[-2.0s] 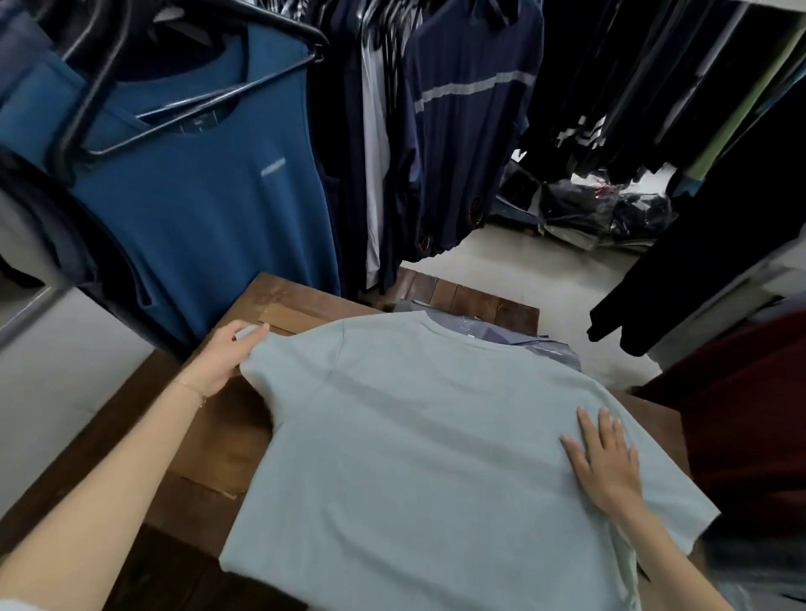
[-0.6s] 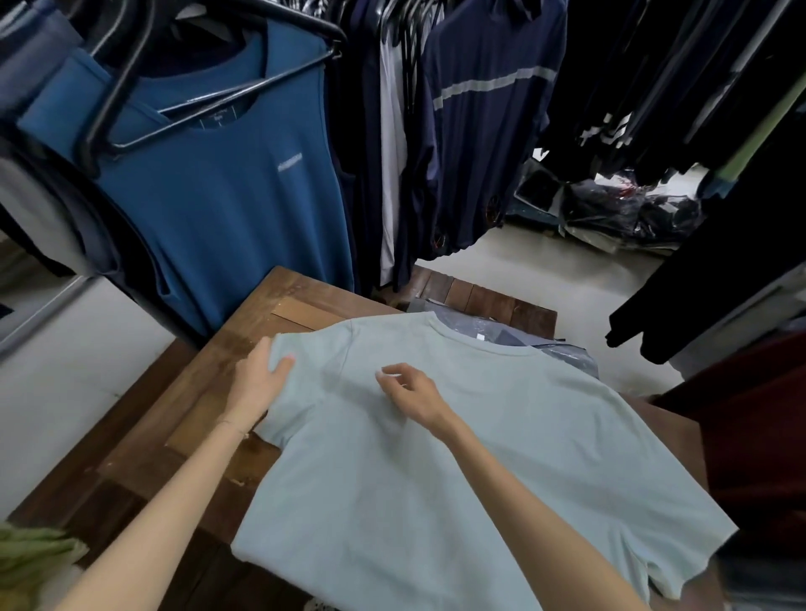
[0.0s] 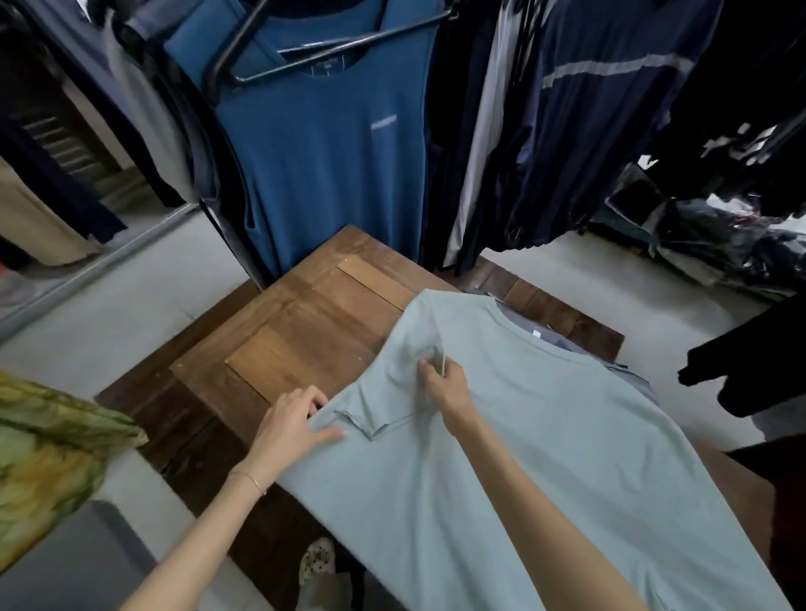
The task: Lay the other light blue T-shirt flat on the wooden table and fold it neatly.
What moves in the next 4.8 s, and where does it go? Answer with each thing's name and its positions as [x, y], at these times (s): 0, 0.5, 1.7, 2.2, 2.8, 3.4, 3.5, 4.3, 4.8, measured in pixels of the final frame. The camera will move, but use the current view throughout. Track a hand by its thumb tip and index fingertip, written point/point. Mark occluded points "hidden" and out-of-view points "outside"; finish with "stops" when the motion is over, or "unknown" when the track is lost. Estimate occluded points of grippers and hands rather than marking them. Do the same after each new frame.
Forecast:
light blue T-shirt: [485, 472] [488, 478] [501, 530] [532, 557] [529, 554] [530, 551] [531, 548] [539, 537] [537, 507]
left hand: [348, 431]/[325, 411] [320, 448]/[282, 465] [300, 530]/[295, 542] [326, 592]/outside outside [306, 572]/[312, 559] [316, 535]/[320, 524] [407, 538]/[416, 507] [455, 426]/[462, 413]
right hand: [422, 361]/[418, 365] [435, 349]/[434, 350] [479, 343]/[476, 348] [573, 425]/[586, 439] [485, 497]/[489, 459] [495, 513]/[501, 487] [500, 515]/[504, 492] [570, 466]/[575, 453] [562, 459]/[579, 480]

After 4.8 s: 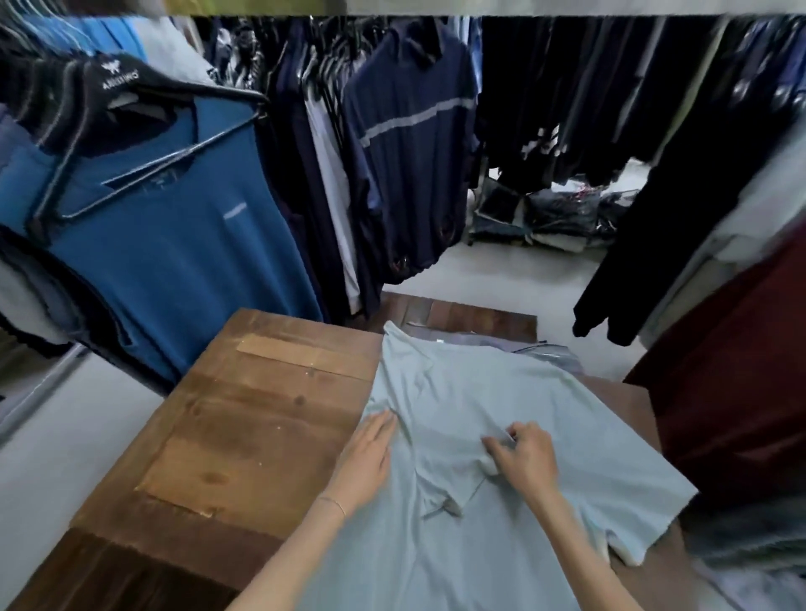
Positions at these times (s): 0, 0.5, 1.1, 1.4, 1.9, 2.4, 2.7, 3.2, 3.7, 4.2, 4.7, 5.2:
light blue T-shirt: [479, 491] [475, 480] [479, 483] [475, 498] [451, 505] [449, 507] [448, 510] [456, 507] [468, 504] [469, 492] [470, 480] [472, 497]
left hand: [383, 450]/[390, 437] [389, 333]/[396, 326] [412, 332]/[404, 331] [422, 321]/[432, 322] [426, 506]/[448, 506] [408, 520]/[431, 516] [437, 503]/[446, 499] [444, 473]/[476, 475] [436, 370]/[452, 366] [464, 370]/[461, 363] [453, 333]/[441, 379] [461, 372]/[448, 369]
right hand: [485, 439]/[505, 452] [484, 429]/[505, 447] [507, 428]/[513, 440] [547, 446]/[546, 453] outside outside outside outside [542, 540]/[537, 530] [521, 430]/[532, 437] [451, 396]/[467, 383] [406, 484]/[431, 457]

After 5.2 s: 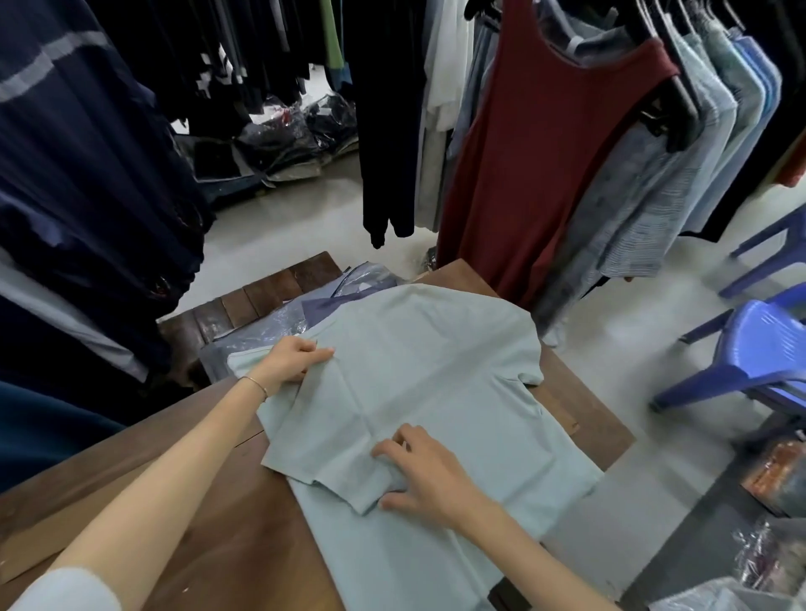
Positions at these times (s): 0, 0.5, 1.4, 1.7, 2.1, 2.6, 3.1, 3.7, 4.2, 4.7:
light blue T-shirt: [422, 441] [420, 441] [423, 463] [417, 466] [421, 468] [416, 446] [430, 410] [417, 422] [401, 463] [395, 478]
left hand: [336, 352]/[321, 359] [330, 359]/[323, 349] [436, 517]/[432, 502] [433, 500]/[432, 491] [435, 503]/[437, 494] [478, 369]/[488, 362] [455, 306]/[465, 296] [470, 308]/[458, 301] [370, 332]/[366, 331] [382, 432]/[417, 425]
right hand: [378, 492]/[375, 448] [417, 486]/[413, 466] outside outside outside [598, 499]/[607, 491] [586, 477]/[601, 489] [555, 478]/[553, 471] [526, 563]/[525, 545] [508, 608]/outside

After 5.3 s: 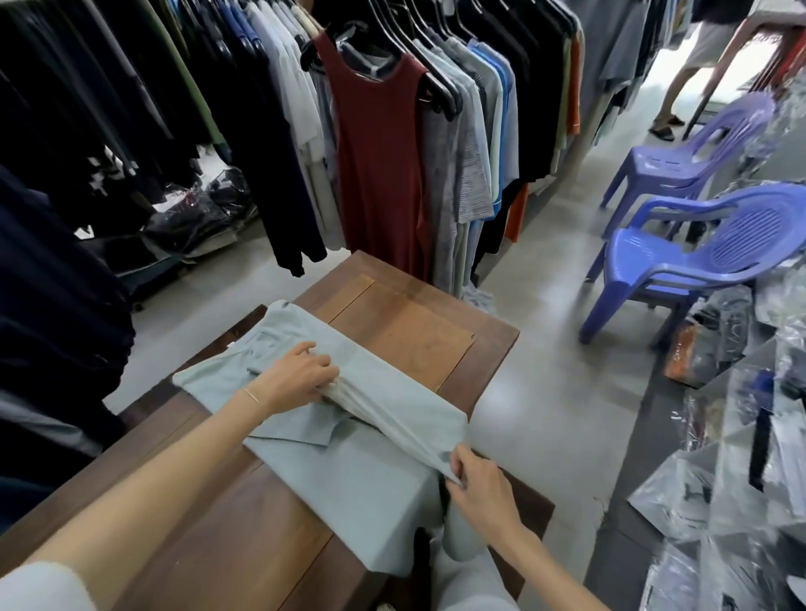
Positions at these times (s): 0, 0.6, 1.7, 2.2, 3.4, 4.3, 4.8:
light blue T-shirt: [346, 422] [342, 426] [335, 423] [316, 418] [322, 426] [328, 430] [328, 429]
left hand: [298, 393]/[313, 389] [325, 413]/[299, 423] [251, 388]/[249, 401] [202, 450]/[209, 452] [223, 449]/[228, 458] [223, 429]/[217, 446] [227, 437]/[217, 450]
right hand: [450, 479]/[458, 477] [432, 533]/[454, 546] [343, 329]/[345, 334] [281, 311]/[277, 311] [264, 299]/[267, 306] [247, 351]/[246, 354] [251, 347]/[245, 352]

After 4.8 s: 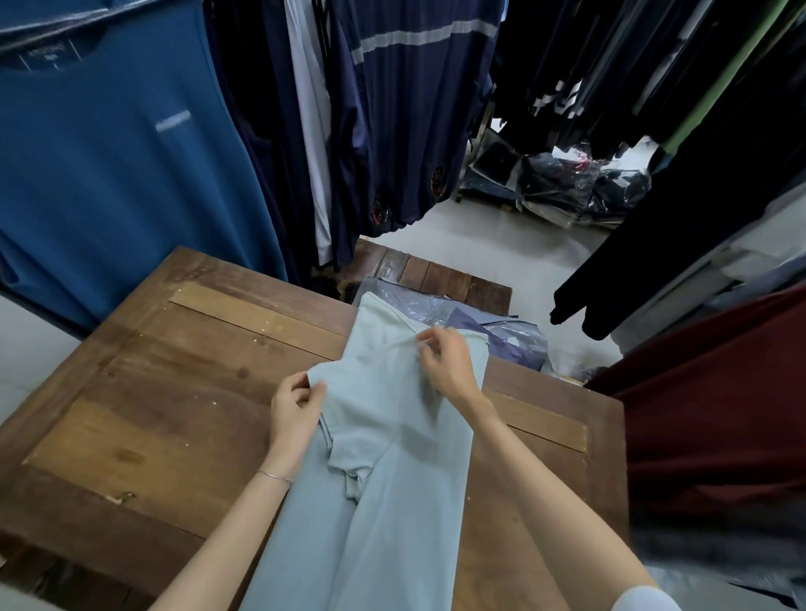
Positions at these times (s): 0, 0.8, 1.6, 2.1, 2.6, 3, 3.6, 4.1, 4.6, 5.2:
light blue T-shirt: [380, 466] [391, 468] [386, 470] [388, 466] [386, 476] [387, 454] [376, 491] [355, 551] [364, 534] [369, 518]
left hand: [322, 384]/[312, 378] [357, 386]/[354, 380] [405, 500]/[390, 496] [336, 427]/[323, 408] [343, 422]/[340, 423] [363, 370]/[360, 373] [318, 504]/[318, 487] outside/[226, 606] [352, 484]/[354, 481] [351, 447]/[347, 472]
right hand: [425, 348]/[417, 345] [385, 365]/[389, 371] [441, 382]/[451, 380] [429, 365]/[439, 351] [446, 428]/[464, 446] [457, 379]/[474, 397] [435, 546]/[449, 565] outside outside outside

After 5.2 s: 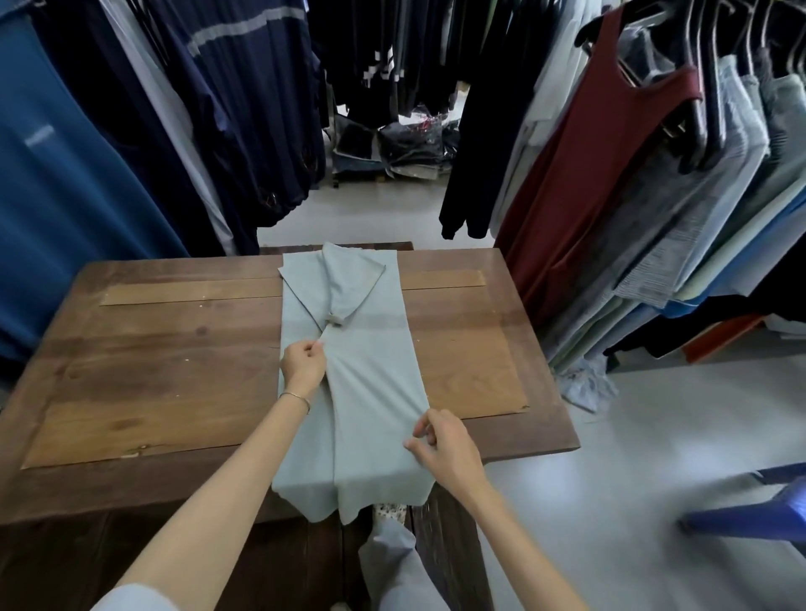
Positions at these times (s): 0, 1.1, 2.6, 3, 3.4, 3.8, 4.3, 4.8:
light blue T-shirt: [353, 375] [349, 391] [348, 428] [349, 443] [351, 459] [347, 474] [339, 389] [341, 382]
left hand: [319, 345]/[324, 359] [342, 460]/[328, 449] [316, 580]/[313, 560] outside/[314, 597] outside outside [229, 402]/[265, 401] [267, 482]/[269, 467]
right hand: [406, 438]/[418, 435] [440, 489]/[441, 491] [401, 566]/[401, 547] [410, 607]/[411, 587] outside outside [453, 371]/[430, 397] [423, 456]/[423, 455]

